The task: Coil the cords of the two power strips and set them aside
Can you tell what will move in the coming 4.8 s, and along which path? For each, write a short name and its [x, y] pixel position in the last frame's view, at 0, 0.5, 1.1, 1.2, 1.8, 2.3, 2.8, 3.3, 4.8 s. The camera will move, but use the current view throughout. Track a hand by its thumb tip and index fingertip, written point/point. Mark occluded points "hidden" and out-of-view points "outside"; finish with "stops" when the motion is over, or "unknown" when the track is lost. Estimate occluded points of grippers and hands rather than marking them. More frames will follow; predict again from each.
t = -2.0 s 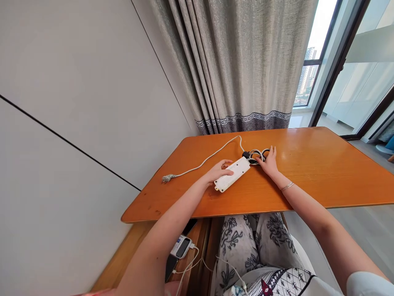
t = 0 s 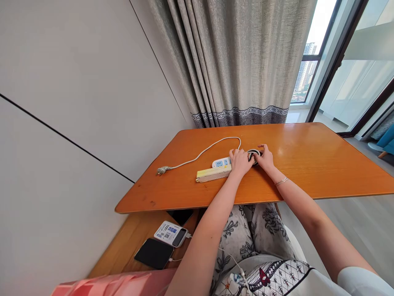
yellowed power strip with black cord: [213, 173] [212, 175] [212, 175] [212, 175] [210, 174] [208, 175] [207, 176] [208, 173] [202, 161]
white power strip with blue sockets: [222, 163] [222, 164] [221, 163] [221, 163] [222, 162] [222, 162] [219, 162] [224, 161] [205, 155]
left hand: [253, 156]/[250, 160] [252, 155]/[249, 158] [248, 156]/[248, 159] [248, 156]/[248, 158] [243, 149]/[247, 149] [246, 146]/[250, 144] [248, 153]/[250, 141] [251, 167]/[251, 166] [223, 131]/[224, 134]
right hand: [255, 154]/[256, 147] [253, 154]/[255, 148] [254, 150]/[255, 149] [254, 150]/[254, 150] [255, 153]/[250, 155] [254, 154]/[254, 160] [275, 135]/[273, 139] [300, 134]/[296, 133] [286, 150]/[282, 149]

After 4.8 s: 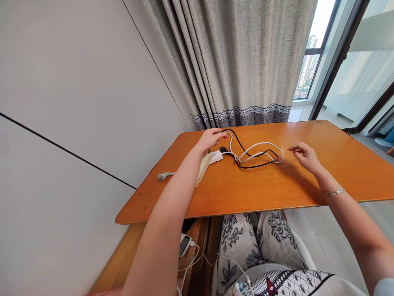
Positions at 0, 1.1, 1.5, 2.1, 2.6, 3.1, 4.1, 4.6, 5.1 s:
yellowed power strip with black cord: [204, 167] [225, 154] [211, 149] [211, 148] [212, 153] [202, 153] [229, 152] [231, 151] [230, 149]
left hand: [225, 134]/[225, 138] [204, 92]/[210, 107] [183, 86]/[194, 100] [184, 80]/[195, 99] [161, 76]/[183, 89] [151, 81]/[168, 101] [214, 98]/[218, 114] [231, 113]/[233, 128] [209, 108]/[214, 117]
right hand: [293, 152]/[288, 151] [261, 170]/[256, 171] [257, 166]/[258, 164] [259, 151]/[257, 157] [259, 152]/[258, 150] [320, 83]/[318, 83] [245, 146]/[242, 138] [270, 106]/[267, 107] [250, 139]/[250, 135]

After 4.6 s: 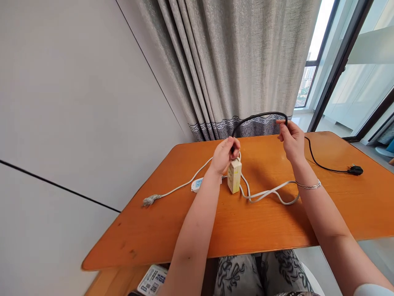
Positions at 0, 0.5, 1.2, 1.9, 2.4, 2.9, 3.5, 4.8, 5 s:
yellowed power strip with black cord: [234, 175] [233, 170] [246, 182] [246, 186] [234, 184] [235, 178] [239, 176] [243, 189] [238, 183]
left hand: [235, 132]/[237, 147] [210, 125]/[215, 135] [255, 146]/[251, 159] [249, 141]/[243, 161] [193, 120]/[200, 146] [217, 127]/[222, 151] [230, 136]/[234, 149] [211, 134]/[214, 148] [194, 129]/[201, 144]
right hand: [280, 123]/[275, 123] [255, 156]/[254, 151] [250, 167]/[253, 150] [258, 144]/[249, 141] [261, 145]/[254, 137] [253, 156]/[244, 155] [255, 170]/[249, 161] [258, 147]/[249, 138] [259, 151]/[252, 144]

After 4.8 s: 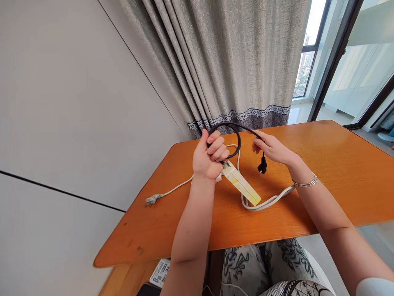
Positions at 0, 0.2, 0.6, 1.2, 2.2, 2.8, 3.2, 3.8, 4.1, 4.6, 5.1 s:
yellowed power strip with black cord: [241, 183] [236, 178] [236, 172] [243, 183] [248, 189] [247, 189] [247, 189] [246, 188] [245, 188] [240, 187] [243, 187]
left hand: [204, 129]/[208, 143] [186, 126]/[194, 140] [205, 122]/[217, 145] [254, 147]/[252, 153] [242, 130]/[242, 150] [241, 131]/[242, 154] [249, 140]/[246, 139] [246, 143]/[252, 133] [241, 144]/[249, 133] [242, 144]/[248, 146] [242, 137]/[243, 139]
right hand: [254, 140]/[245, 132] [257, 145]/[249, 138] [258, 158]/[255, 148] [251, 152]/[249, 159] [245, 167]/[241, 124] [247, 136]/[245, 139] [251, 134]/[252, 140] [245, 137]/[256, 143] [248, 146]/[249, 143] [250, 139]/[245, 141] [250, 143]/[243, 129]

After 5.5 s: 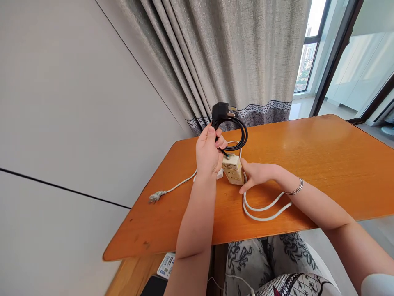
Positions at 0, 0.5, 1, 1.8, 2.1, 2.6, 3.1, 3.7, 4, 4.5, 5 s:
yellowed power strip with black cord: [233, 170] [237, 149] [255, 136] [258, 136] [259, 137] [260, 139] [261, 138] [313, 130] [313, 132] stops
left hand: [215, 119]/[215, 134] [192, 118]/[197, 117] [228, 123]/[224, 135] [240, 132]/[243, 137] [243, 136]/[246, 136] [241, 139]/[246, 135] [237, 136]/[242, 133] [253, 156]/[254, 155] [254, 158]/[255, 157] [255, 160]/[257, 159] [255, 161]/[257, 159]
right hand: [240, 196]/[232, 164] [254, 154]/[248, 145] [261, 124]/[272, 98] [253, 131]/[263, 121] [253, 132]/[263, 125] [257, 136]/[254, 132] [259, 134]/[258, 129] [313, 129]/[316, 128] [312, 128]/[316, 128] [314, 130]/[326, 135] [317, 129]/[323, 133]

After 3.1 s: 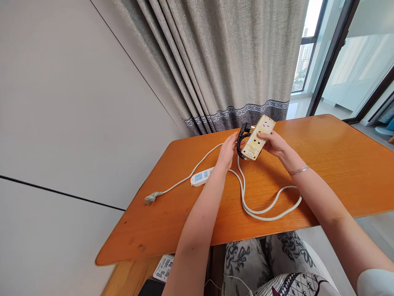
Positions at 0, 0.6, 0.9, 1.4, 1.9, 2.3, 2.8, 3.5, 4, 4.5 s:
yellowed power strip with black cord: [259, 137] [310, 129] [309, 131] [309, 133] stops
white power strip with blue sockets: [203, 177] [203, 177] [203, 177] [203, 177] [203, 177] [203, 177] [203, 177] [192, 176] [205, 163] hidden
left hand: [235, 135]/[240, 133] [251, 156]/[252, 154] [251, 157]/[253, 156] [253, 160]/[254, 158] [253, 161]/[254, 158] [253, 161]/[254, 158] [237, 148]/[241, 146] [231, 165]/[233, 167] [207, 135]/[208, 135] [247, 141]/[253, 133]
right hand: [256, 134]/[255, 128] [310, 128]/[312, 128] [309, 128]/[313, 127] [311, 130]/[322, 134] [314, 129]/[320, 133] [319, 133]/[325, 134] unknown

